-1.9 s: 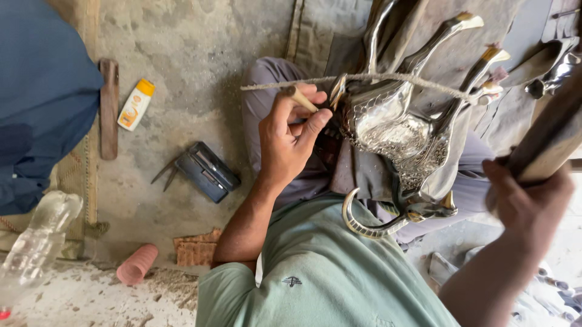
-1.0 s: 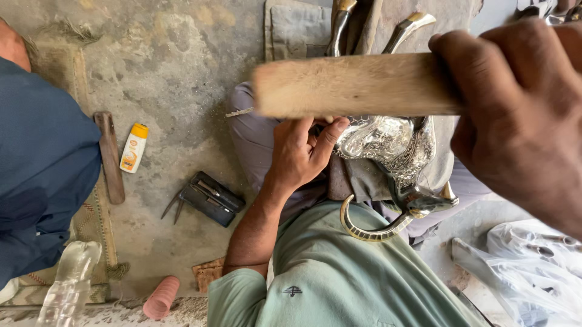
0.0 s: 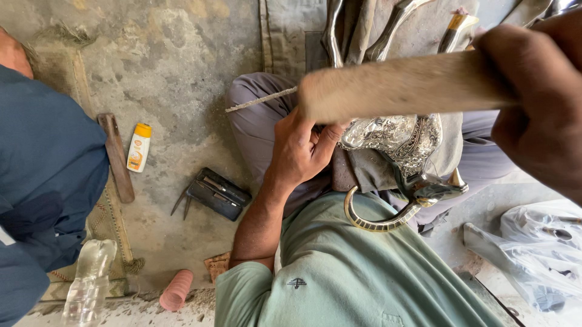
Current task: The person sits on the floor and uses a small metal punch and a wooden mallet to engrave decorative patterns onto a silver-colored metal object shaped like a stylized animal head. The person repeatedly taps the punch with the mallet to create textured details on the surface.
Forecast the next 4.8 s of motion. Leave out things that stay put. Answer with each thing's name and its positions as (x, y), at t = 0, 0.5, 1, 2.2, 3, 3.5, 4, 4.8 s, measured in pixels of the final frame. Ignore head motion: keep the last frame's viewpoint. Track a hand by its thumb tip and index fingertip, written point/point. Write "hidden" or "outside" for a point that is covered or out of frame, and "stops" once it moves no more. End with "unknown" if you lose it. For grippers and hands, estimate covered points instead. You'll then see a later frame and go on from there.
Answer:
wooden mallet stick: (423, 84) (463, 77) (428, 97) (419, 117) (313, 89) (341, 96) (317, 90) (288, 93)
left hand: (348, 117)/(337, 99) (349, 134)/(340, 113) (342, 139)/(334, 107) (341, 134)/(328, 111) (329, 131)/(322, 120) (330, 134)/(324, 119) (334, 137)/(325, 122) (331, 136)/(328, 128)
right hand: (516, 85)/(485, 39) (505, 101)/(494, 46) (518, 111)/(502, 57) (498, 130)/(479, 82) (397, 100)/(400, 54) (410, 75)/(416, 54) (398, 73)/(398, 49) (378, 75)/(385, 48)

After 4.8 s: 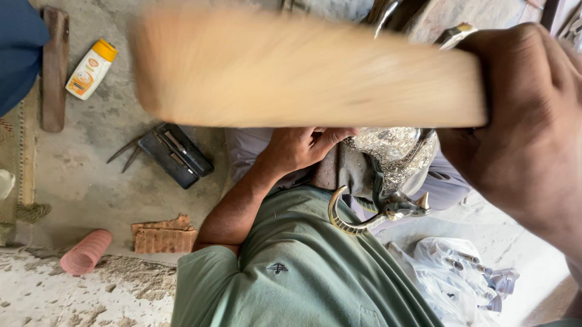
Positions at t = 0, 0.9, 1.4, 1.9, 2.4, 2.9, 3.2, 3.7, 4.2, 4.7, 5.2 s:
wooden mallet stick: (341, 77) (403, 108) (564, 95) (565, 60) (458, 72) (455, 79) (482, 71) (440, 43) (444, 43) (444, 48) (444, 58)
small metal punch: hidden hidden (347, 89) (355, 89) (358, 97) (363, 96) (342, 94) (351, 91) (352, 94) (354, 98) (354, 104)
left hand: (350, 136)/(349, 126) (349, 127)/(345, 110) (364, 110)/(359, 81) (368, 107)/(360, 83) (370, 110)/(360, 95) (370, 111)/(360, 96) (359, 111)/(350, 96) (366, 109)/(357, 90) (364, 112)/(355, 91) (364, 113)/(356, 96) (364, 118)/(357, 98)
right hand: (441, 92)/(466, 68) (484, 128)/(495, 106) (488, 135)/(524, 98) (504, 106)/(537, 47) (544, 96)/(535, 43) (539, 110)/(527, 72) (538, 108)/(546, 45) (543, 80)/(533, 14) (536, 66)/(529, 2) (523, 70)/(520, 11) (514, 77)/(521, 21)

